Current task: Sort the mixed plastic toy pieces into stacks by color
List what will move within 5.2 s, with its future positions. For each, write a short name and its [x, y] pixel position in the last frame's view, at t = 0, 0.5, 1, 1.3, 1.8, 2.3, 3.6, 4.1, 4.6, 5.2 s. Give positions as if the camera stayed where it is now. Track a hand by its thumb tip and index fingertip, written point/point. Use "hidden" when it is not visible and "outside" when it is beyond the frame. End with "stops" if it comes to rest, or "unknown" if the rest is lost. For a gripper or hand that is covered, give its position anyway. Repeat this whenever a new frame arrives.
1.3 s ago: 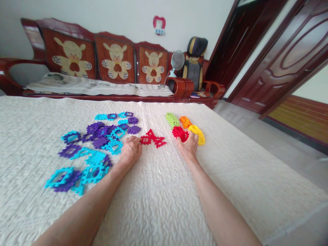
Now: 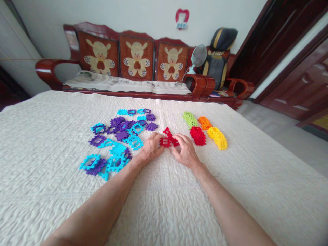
red window square piece: [165, 142] [166, 141] [170, 146] [169, 140] [179, 141] [203, 140] hidden hidden hidden hidden
small red toothed piece: hidden hidden hidden hidden hidden hidden [184, 137] [202, 141] [201, 142] [201, 144]
left hand: [161, 146]/[165, 138] [164, 144]/[166, 131] [166, 143]/[166, 141] [165, 140]/[164, 140] [168, 145]/[168, 142] [159, 137]/[160, 133] stops
right hand: [173, 147]/[172, 137] [172, 143]/[172, 136] [174, 142]/[171, 137] [173, 140]/[175, 137] [171, 141]/[177, 135] [199, 139]/[207, 134] [188, 139]/[184, 134] [207, 142]/[202, 139] [206, 144]/[201, 138] [206, 145]/[199, 142]

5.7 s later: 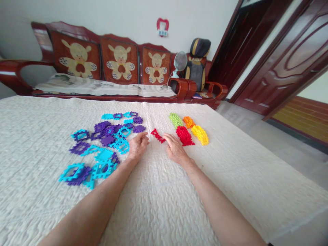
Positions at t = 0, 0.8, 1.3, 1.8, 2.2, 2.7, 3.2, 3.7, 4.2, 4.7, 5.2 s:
red toothed toy piece: [161, 139] [164, 142] [163, 146] [171, 140] [189, 139] [187, 140] [188, 144] [188, 144] [188, 144] hidden hidden
red triangle piece: [155, 133] [155, 133] [155, 133] [155, 133] [155, 133] [155, 133] [156, 132] [162, 141] [162, 145] [188, 142] [187, 143]
right hand: [168, 145]/[162, 137] [162, 144]/[164, 145] [162, 149]/[160, 142] [168, 143]/[170, 136] [184, 138]/[188, 134] [182, 140]/[185, 133] [156, 136]/[155, 130] [164, 137]/[159, 137] [159, 149]/[162, 144] [181, 143]/[188, 136] [181, 144]/[185, 137]

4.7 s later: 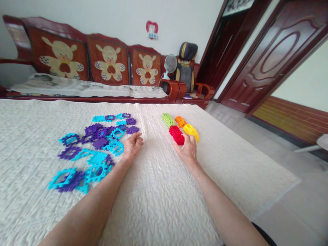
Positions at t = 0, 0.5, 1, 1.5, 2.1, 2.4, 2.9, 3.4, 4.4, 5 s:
pile of purple and blue pieces: [96, 149] [96, 149] [96, 149] [96, 149] [95, 147] [96, 146] [100, 142] [103, 143] [109, 141] [111, 141]
left hand: [140, 138]/[142, 135] [141, 138]/[142, 135] [140, 139]/[143, 135] [128, 135]/[134, 131] [110, 171]/[107, 155] [109, 170]/[108, 155] [113, 148]/[110, 138] [84, 146]/[87, 141] [79, 129]/[83, 128] [95, 116]/[95, 114]
right hand: [174, 142]/[181, 135] [174, 143]/[178, 135] [163, 150]/[159, 148] stops

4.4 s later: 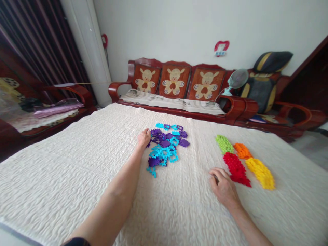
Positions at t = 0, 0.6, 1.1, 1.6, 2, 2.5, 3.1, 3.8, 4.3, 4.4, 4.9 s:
solid blue square piece: [175, 141] [175, 141] [175, 141] [179, 131] [179, 132] [189, 133] [196, 136] [200, 136] stops
left hand: [149, 131]/[151, 130] [159, 123]/[158, 121] [163, 124]/[164, 127] [167, 130]/[169, 129] stops
right hand: [214, 176]/[210, 173] [214, 176]/[211, 173] [214, 176]/[210, 174] [184, 137]/[184, 134] [184, 136]/[181, 135] [194, 130]/[190, 130] [194, 138]/[200, 136] [199, 138]/[203, 137] [202, 137]/[204, 136] [202, 137]/[204, 136] [200, 135]/[200, 132]

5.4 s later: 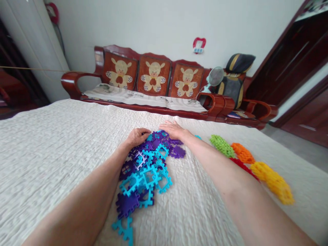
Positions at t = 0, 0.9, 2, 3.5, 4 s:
blue toothed toy piece: [172, 134] [189, 144] [198, 137] hidden [197, 137]
blue square frame piece: [162, 152] [162, 152] [162, 152] [183, 141] [183, 146]
left hand: [149, 134]/[152, 134] [149, 134]/[151, 133] [150, 134]/[151, 134] [153, 135]/[154, 134] [148, 125]/[148, 126]
right hand: [170, 134]/[159, 131] [192, 146]/[189, 141] [196, 138]/[201, 133] [182, 139]/[176, 136] [181, 148]/[184, 144]

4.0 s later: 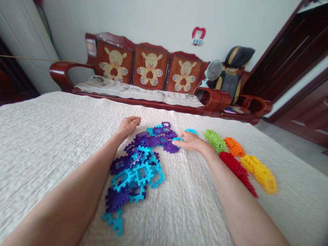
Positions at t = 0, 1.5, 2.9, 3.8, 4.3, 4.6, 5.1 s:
blue square frame piece: [177, 141] [192, 132] [192, 132] [192, 132] hidden hidden hidden
blue square frame piece: [143, 152] [143, 152] [187, 140] [194, 146] [190, 130] stops
left hand: [142, 120]/[142, 120] [145, 129]/[147, 125] [147, 126]/[147, 124] stops
right hand: [175, 142]/[179, 139] [160, 139]/[158, 137] [187, 137]/[186, 137] [192, 148]/[193, 145] [190, 127]/[193, 125] [187, 130]/[193, 125] [187, 133]/[192, 128]

